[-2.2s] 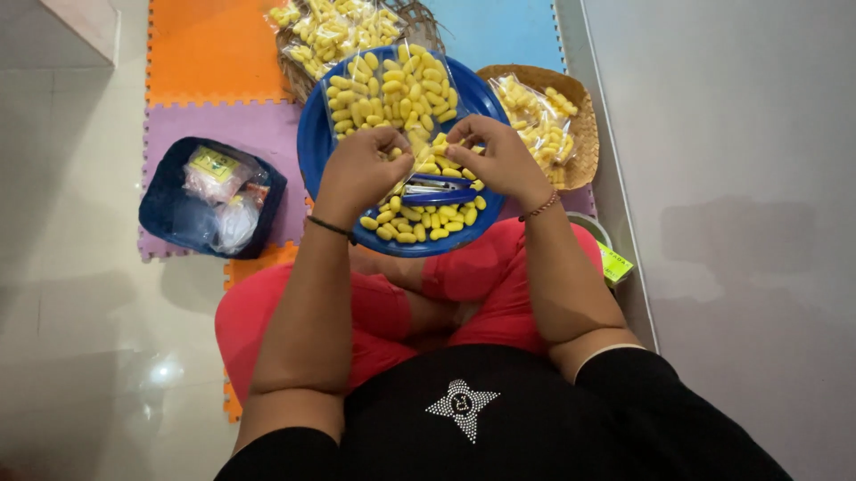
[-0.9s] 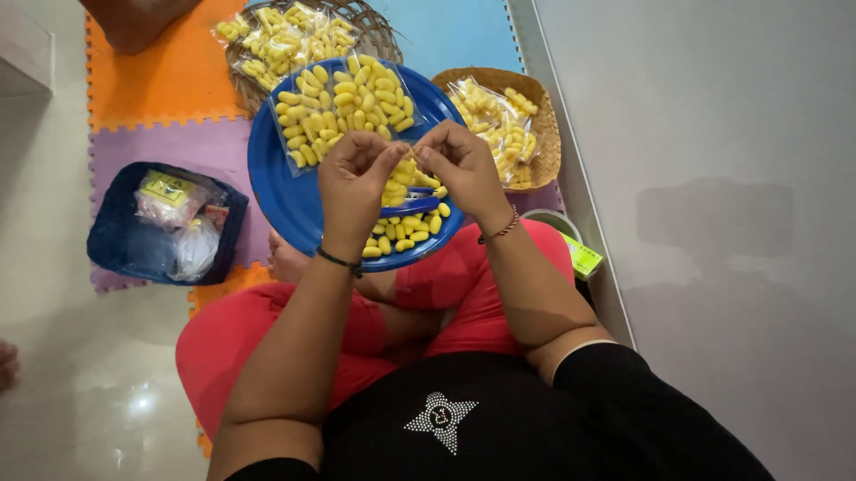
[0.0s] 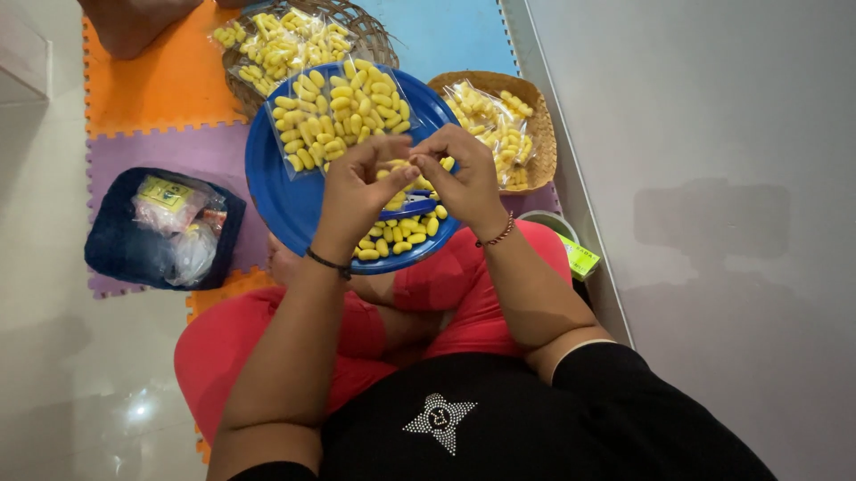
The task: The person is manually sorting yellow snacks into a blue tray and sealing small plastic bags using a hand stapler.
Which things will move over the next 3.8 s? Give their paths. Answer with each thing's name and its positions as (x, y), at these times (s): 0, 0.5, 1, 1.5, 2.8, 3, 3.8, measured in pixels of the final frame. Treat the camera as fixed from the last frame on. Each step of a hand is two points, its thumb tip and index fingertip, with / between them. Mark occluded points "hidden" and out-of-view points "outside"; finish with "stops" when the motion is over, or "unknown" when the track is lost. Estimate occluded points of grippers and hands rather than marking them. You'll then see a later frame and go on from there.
blue hand stapler: (408, 206) (408, 206) (394, 201) (417, 177) (472, 124) (473, 138) (445, 165)
small clear bag of yellow snacks: (396, 180) (377, 175) (345, 168) (342, 164) (382, 171) (382, 174) (397, 174)
left hand: (423, 170)/(414, 148) (389, 158)/(385, 149) (357, 145)/(355, 137) (348, 142)/(349, 137) (399, 161)/(397, 150) (404, 161)/(401, 150) (418, 168)/(414, 160)
right hand: (416, 154)/(411, 153) (423, 148)/(425, 143) (395, 220)/(401, 187) (417, 199)/(415, 165) (453, 153)/(459, 107) (455, 179)/(463, 114) (452, 182)/(453, 136)

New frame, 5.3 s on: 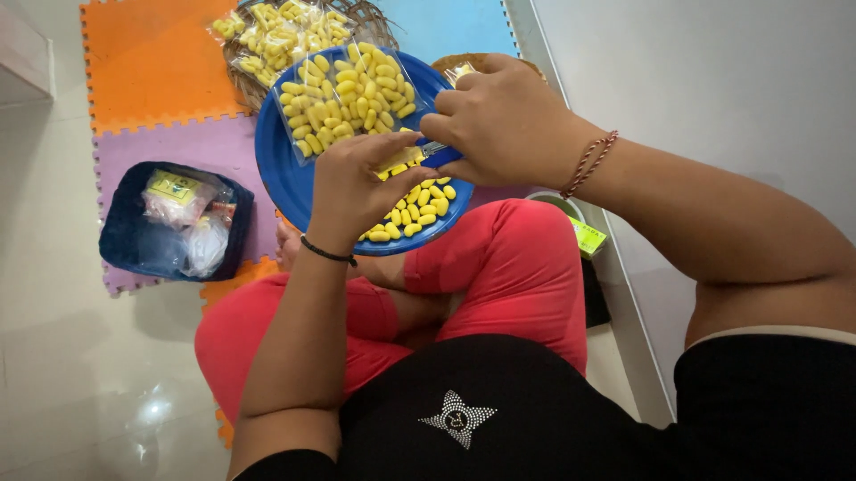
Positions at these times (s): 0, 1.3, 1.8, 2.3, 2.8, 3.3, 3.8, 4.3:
left hand: (435, 179)/(416, 138) (426, 169)/(412, 136) (405, 138)/(398, 124) (400, 138)/(397, 128) (406, 146)/(403, 134) (432, 180)/(411, 126) (429, 179)/(408, 132) (431, 181)/(410, 134)
right hand: (438, 168)/(447, 125) (430, 159)/(438, 122) (433, 151)/(442, 113) (434, 165)/(449, 107) (434, 158)/(443, 116) (428, 163)/(435, 118) stops

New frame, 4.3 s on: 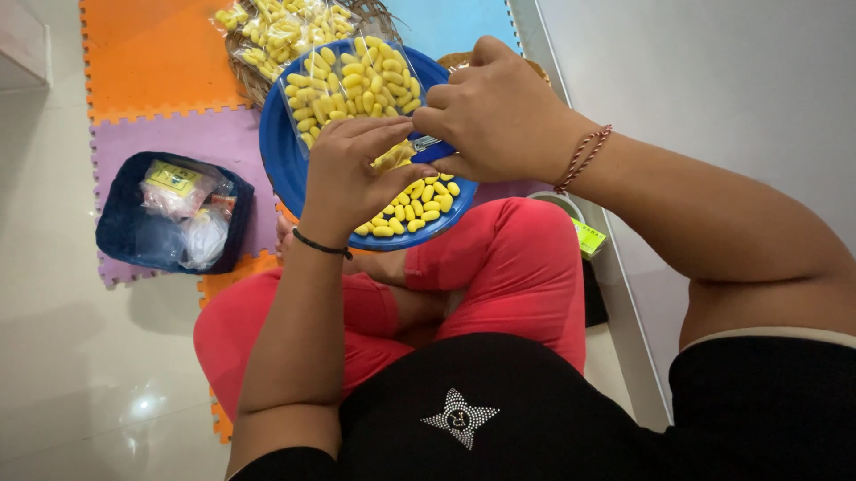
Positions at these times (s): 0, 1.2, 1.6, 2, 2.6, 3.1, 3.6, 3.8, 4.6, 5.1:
blue hand stapler: (431, 147) (429, 148) (427, 136) (412, 147) (394, 177) (394, 181) (401, 181) stops
small clear bag of yellow snacks: (393, 156) (392, 156) (383, 149) (326, 111) (318, 106) (328, 110) (385, 127) (387, 128) (397, 142) (415, 125)
left hand: (434, 176)/(414, 128) (432, 174)/(412, 131) (403, 171)/(402, 119) (337, 125)/(326, 95) (329, 123)/(316, 92) (342, 120)/(326, 82) (389, 135)/(376, 103) (389, 134)/(380, 113) (389, 153)/(382, 143) (411, 152)/(391, 128)
right hand: (434, 162)/(433, 115) (432, 158)/(435, 119) (427, 154)/(433, 110) (397, 179)/(411, 128) (383, 203)/(388, 156) (378, 200)/(379, 148) (388, 148)/(391, 152) (390, 143)/(395, 148) (403, 147)/(409, 141) (417, 138)/(428, 128)

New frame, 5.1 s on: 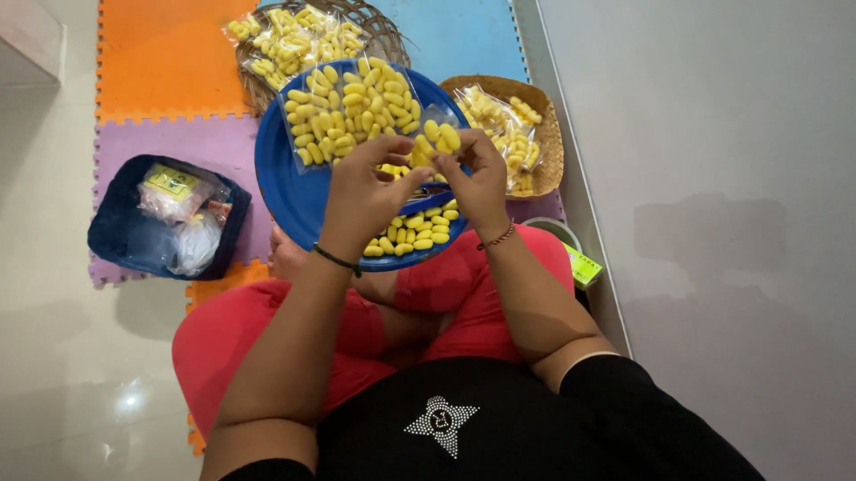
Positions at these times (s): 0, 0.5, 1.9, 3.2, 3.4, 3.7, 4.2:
small clear bag of yellow snacks: (435, 144) (407, 148) (427, 144) (412, 149) (415, 154) (432, 144) (414, 151)
left hand: (430, 171)/(411, 146) (414, 156)/(407, 136) (425, 161)/(401, 142) (413, 158)/(406, 131) (414, 157)/(410, 149) (424, 161)/(403, 141) (416, 161)/(408, 139)
right hand: (435, 156)/(446, 147) (416, 171)/(422, 154) (440, 157)/(450, 151) (425, 164)/(436, 147) (431, 171)/(437, 156) (439, 155)/(448, 147) (421, 166)/(427, 144)

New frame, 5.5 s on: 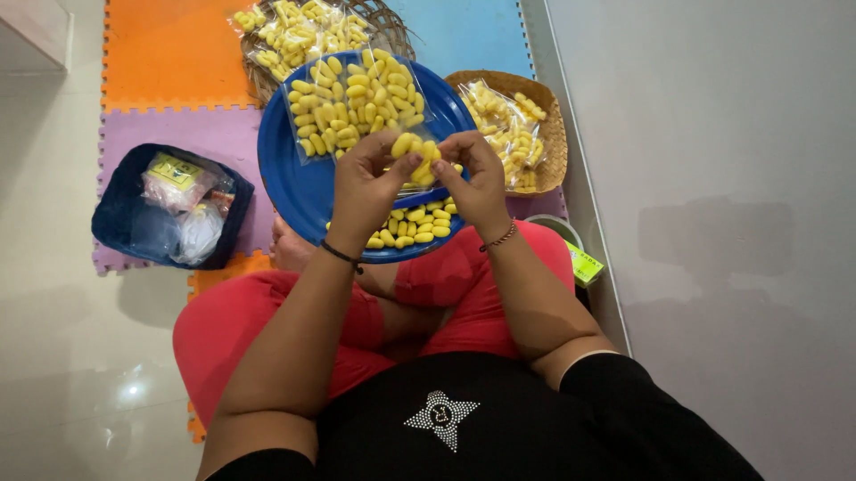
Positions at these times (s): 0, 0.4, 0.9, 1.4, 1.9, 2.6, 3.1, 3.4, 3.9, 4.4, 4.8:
small clear bag of yellow snacks: (416, 156) (432, 138) (422, 148) (413, 147) (411, 158) hidden hidden hidden hidden hidden hidden
left hand: (419, 155)/(410, 139) (434, 169)/(413, 145) (416, 157)/(406, 133) (441, 177)/(421, 137) (424, 158)/(417, 141) (187, 95)/(189, 78) (262, 103)/(259, 98) (345, 150)/(329, 120) (341, 144)/(320, 116) (327, 139)/(324, 117) (325, 135)/(326, 113)
right hand: (431, 160)/(439, 148) (438, 156)/(451, 147) (430, 162)/(441, 141) (425, 169)/(434, 158) (430, 167)/(435, 161) (533, 111)/(556, 99) (508, 118)/(508, 107) (500, 115)/(505, 107) (493, 119)/(496, 112) (496, 123)/(497, 118) (510, 118)/(510, 106)

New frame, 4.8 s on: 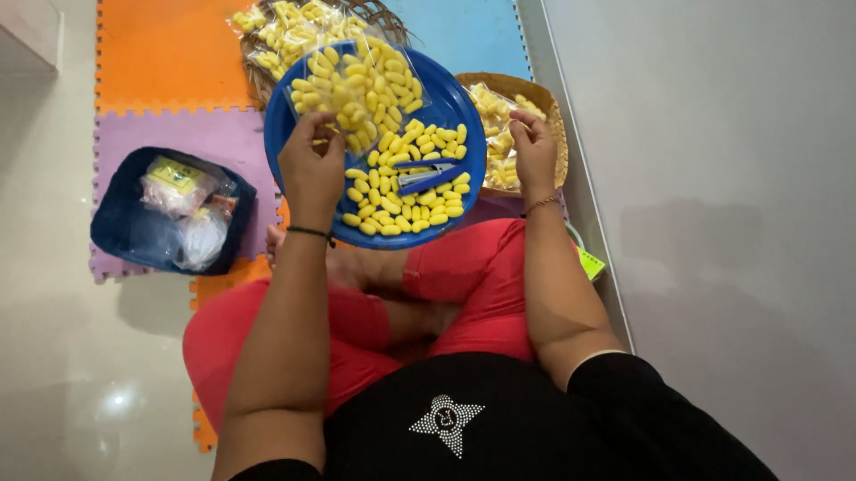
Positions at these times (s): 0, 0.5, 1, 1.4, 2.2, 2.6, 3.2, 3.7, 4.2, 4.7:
clear bag of yellow snacks: (348, 100) (409, 101) (420, 134) (422, 138) (422, 150) (421, 156) (415, 151) (416, 154) (414, 165) (410, 156)
left hand: (335, 139)/(335, 118) (387, 145)/(389, 116) (421, 165)/(410, 133) (417, 160)/(408, 146) (411, 156)/(410, 152) (413, 160)/(410, 154) (410, 163)/(407, 144) (411, 165)/(402, 143) (406, 161)/(404, 158) (400, 138)/(401, 145)
right hand: (513, 123)/(513, 111) (449, 126)/(439, 81) (437, 149)/(434, 137) (423, 154)/(432, 156) (423, 163)/(445, 173) (423, 162)/(439, 175) (424, 157)/(434, 166) (424, 157)/(431, 168) (430, 146)/(431, 173) (430, 144)/(429, 149)

